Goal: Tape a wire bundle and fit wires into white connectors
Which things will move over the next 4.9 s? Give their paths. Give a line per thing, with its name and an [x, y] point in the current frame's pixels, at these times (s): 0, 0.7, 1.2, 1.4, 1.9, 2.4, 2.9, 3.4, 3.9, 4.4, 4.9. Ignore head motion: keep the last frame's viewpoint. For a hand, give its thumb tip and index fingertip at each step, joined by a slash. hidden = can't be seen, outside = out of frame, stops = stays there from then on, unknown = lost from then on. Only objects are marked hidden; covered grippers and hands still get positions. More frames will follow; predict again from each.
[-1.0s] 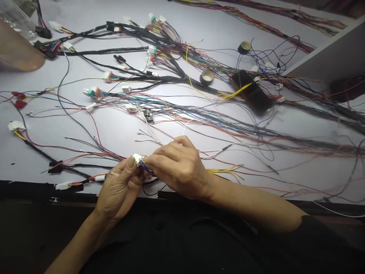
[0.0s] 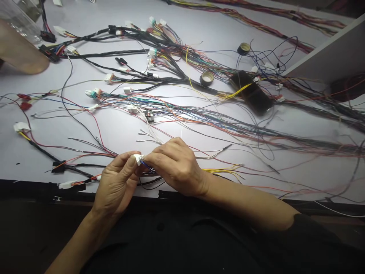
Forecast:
white connector with blue and white wires: [138, 159] [140, 160] [138, 160] [138, 158] [139, 159] [146, 162] [145, 160] [112, 125] [78, 95] [77, 98] [73, 97]
left hand: [136, 157]/[136, 154] [140, 159]/[138, 154] [140, 161]/[135, 156] [139, 159]/[135, 154] [139, 160]/[135, 155] [145, 163]/[142, 157] [144, 162]/[140, 155] [107, 130]/[114, 119] [81, 94]/[84, 95] [77, 95]/[80, 98] [76, 94]/[77, 96]
right hand: [148, 161]/[145, 160] [150, 161]/[149, 161] [149, 160]/[147, 163] [148, 160]/[145, 161] [149, 157]/[150, 160] [158, 163]/[157, 165] [157, 168]/[158, 165] [131, 142]/[141, 151] [139, 138]/[147, 146] [159, 144]/[162, 149] [181, 152]/[179, 151]

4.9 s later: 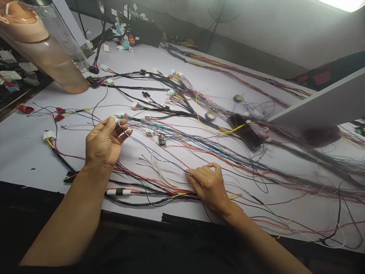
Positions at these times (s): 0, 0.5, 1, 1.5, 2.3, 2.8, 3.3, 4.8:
right hand: [189, 175]/[186, 173] [172, 180]/[169, 177] [171, 178]/[170, 176] [179, 174]/[179, 177] [199, 162]/[199, 162] [222, 169]/[220, 162] [177, 183]/[180, 178] [173, 162]/[167, 156]

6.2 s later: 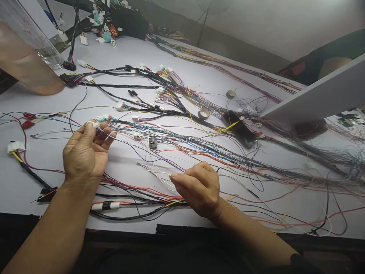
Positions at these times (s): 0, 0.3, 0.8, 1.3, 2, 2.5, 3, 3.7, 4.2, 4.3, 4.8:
white connector with blue and white wires: [94, 125] [91, 125] [93, 125] [97, 126] [103, 127] [112, 129] [112, 132] [112, 133] [113, 133] stops
thin white wire: hidden hidden [163, 166] [149, 163] [157, 167] [161, 167] [160, 169] [161, 172] [163, 175] stops
left hand: [92, 127]/[95, 125] [91, 127]/[92, 123] [92, 125]/[93, 124] [99, 124]/[98, 125] [103, 127]/[105, 124] [111, 131]/[114, 128] [113, 132]/[115, 128] [109, 134]/[115, 129] [111, 134]/[115, 131] stops
right hand: [176, 177]/[173, 178] [149, 192]/[150, 184] [159, 153]/[155, 150] [146, 141]/[143, 136] [150, 141]/[152, 137] [153, 147]/[153, 149] [135, 139]/[139, 142] [133, 139]/[132, 140] [134, 140]/[136, 146] [133, 140]/[136, 148] [129, 142]/[133, 150]

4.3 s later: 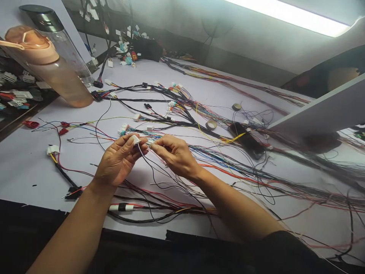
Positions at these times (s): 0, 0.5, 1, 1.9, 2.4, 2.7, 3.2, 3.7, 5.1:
white connector with blue and white wires: [136, 140] [136, 140] [138, 141] [140, 142] [140, 143] [142, 143] [142, 143] [142, 143] [146, 144]
thin white wire: [176, 179] [177, 180] [178, 185] [179, 182] [180, 182] [180, 183] [179, 182] [179, 185] [154, 144]
left hand: [135, 139]/[136, 137] [136, 141]/[138, 138] [138, 140]/[139, 138] [141, 142]/[142, 139] [141, 142]/[143, 140] [141, 143]/[143, 141] [141, 142]/[142, 142] [141, 142]/[142, 141] [147, 142]/[146, 139]

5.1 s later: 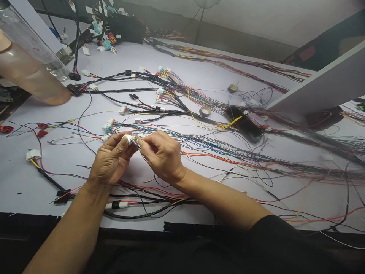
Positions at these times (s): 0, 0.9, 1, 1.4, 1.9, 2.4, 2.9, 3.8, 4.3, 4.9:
white connector with blue and white wires: [129, 139] [129, 142] [130, 142] [132, 143] [132, 143] [132, 142] [133, 143] [132, 142] [133, 141] [115, 136]
thin white wire: [139, 139] [138, 142] [138, 142] [139, 143] [139, 142] [141, 142] [139, 143] [140, 149] [148, 152] [135, 149]
left hand: [130, 137]/[129, 134] [132, 141]/[129, 136] [133, 142]/[130, 137] [134, 144]/[132, 138] [132, 145]/[131, 138] [133, 143]/[131, 136] [134, 144]/[132, 138] [133, 143]/[131, 136] [132, 140]/[133, 136] [113, 138]/[112, 129]
right hand: [138, 140]/[140, 148] [139, 144]/[137, 147] [139, 144]/[137, 148] [140, 145]/[138, 147] [141, 142]/[138, 146] [142, 144]/[141, 144] [142, 143]/[139, 145] [140, 154]/[141, 166] [151, 159]/[153, 172] [139, 155]/[143, 166]

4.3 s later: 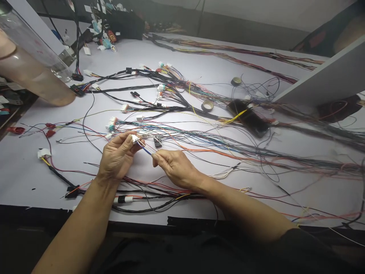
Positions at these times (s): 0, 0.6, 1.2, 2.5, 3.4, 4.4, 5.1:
white connector with blue and white wires: [135, 139] [116, 134] [125, 136] [112, 127] [117, 123] stops
thin white wire: [150, 149] [136, 146] [138, 146] [146, 154] stops
left hand: [134, 138]/[135, 134] [114, 136]/[114, 127] [119, 136]/[124, 127] [121, 130]/[124, 131] [130, 128]/[130, 127] stops
right hand: [152, 156]/[155, 169] [140, 152]/[145, 162] [142, 152]/[142, 164] [148, 121]/[147, 118] [143, 120]/[146, 122] [144, 123]/[147, 124] [144, 124]/[148, 125]

